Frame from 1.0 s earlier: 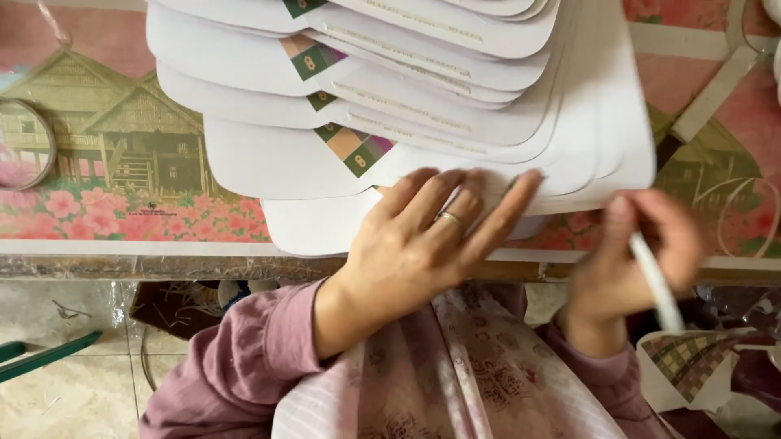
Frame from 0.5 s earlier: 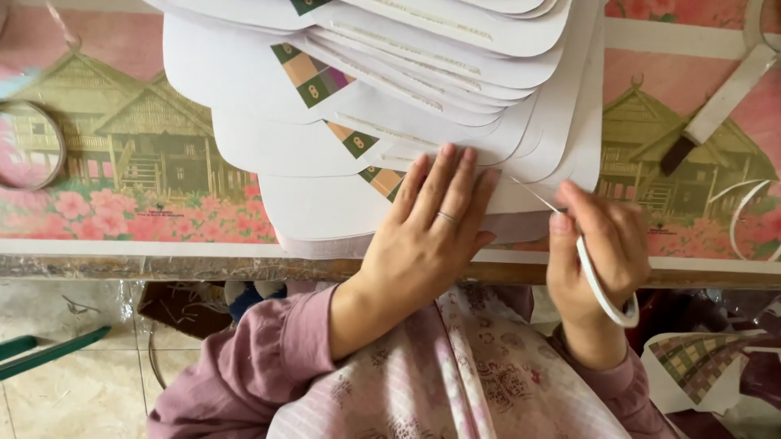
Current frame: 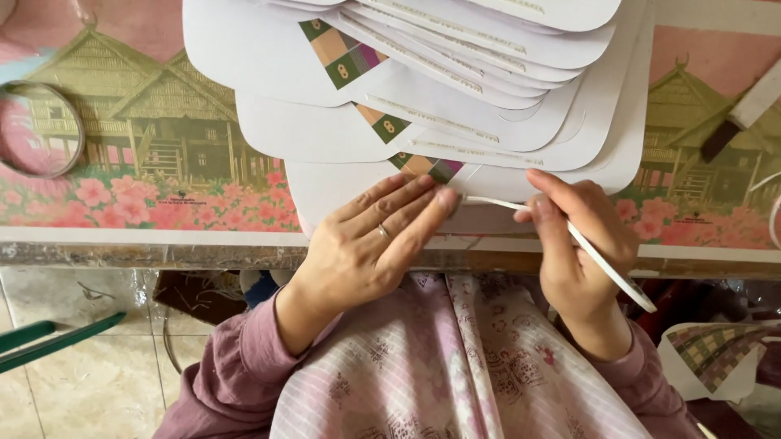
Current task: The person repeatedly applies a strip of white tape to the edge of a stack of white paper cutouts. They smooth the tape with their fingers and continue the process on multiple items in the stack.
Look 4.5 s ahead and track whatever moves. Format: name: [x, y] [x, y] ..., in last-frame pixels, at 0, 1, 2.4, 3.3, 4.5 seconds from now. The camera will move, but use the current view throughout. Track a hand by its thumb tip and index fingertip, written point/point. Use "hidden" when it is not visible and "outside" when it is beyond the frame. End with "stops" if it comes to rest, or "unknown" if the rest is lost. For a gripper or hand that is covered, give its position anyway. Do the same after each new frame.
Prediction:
white tape roll: [613, 268] [637, 278] [650, 277] [637, 332] [689, 271]
white paper cutout: [430, 122] [381, 85] [394, 88] [394, 88] hidden
white paper cutout: [464, 173] [433, 139] [411, 64] stops
white paper cutout: hidden [462, 186] [468, 191] [440, 147] [433, 105]
left hand: [421, 232]/[449, 196] [481, 163]/[539, 152] [466, 244]/[513, 220] [547, 234]/[573, 184] [574, 236]/[633, 213]
right hand: [548, 196]/[534, 175] [611, 192]/[620, 190] [583, 199]/[585, 196] [565, 278]/[549, 251] [591, 195]/[595, 200]

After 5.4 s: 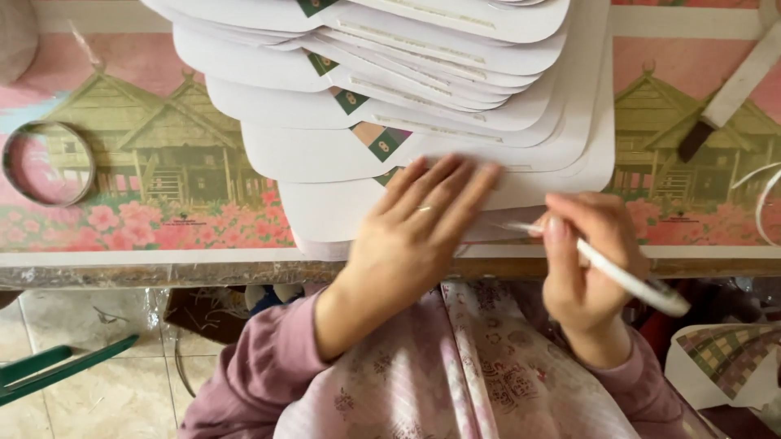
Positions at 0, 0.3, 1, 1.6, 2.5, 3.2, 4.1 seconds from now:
white tape roll: [630, 277] [597, 251] [690, 272] [631, 273] [655, 257] [629, 250] [590, 238]
white paper cutout: [445, 188] [463, 188] [462, 192] [414, 157] [426, 167] [388, 129] [402, 123]
white paper cutout: hidden hidden hidden [447, 202] [447, 202] [424, 177] [432, 164]
left hand: [455, 213]/[493, 170] [421, 239]/[461, 215] [563, 234]/[611, 218] [520, 244]/[520, 183] [402, 236]/[444, 206] [439, 164]/[498, 134] [388, 248]/[422, 223]
right hand: [561, 218]/[552, 198] [515, 200]/[507, 175] [611, 208]/[606, 198] [561, 213]/[565, 198] [573, 197]/[591, 186] [557, 203]/[568, 171] [508, 212]/[505, 182]

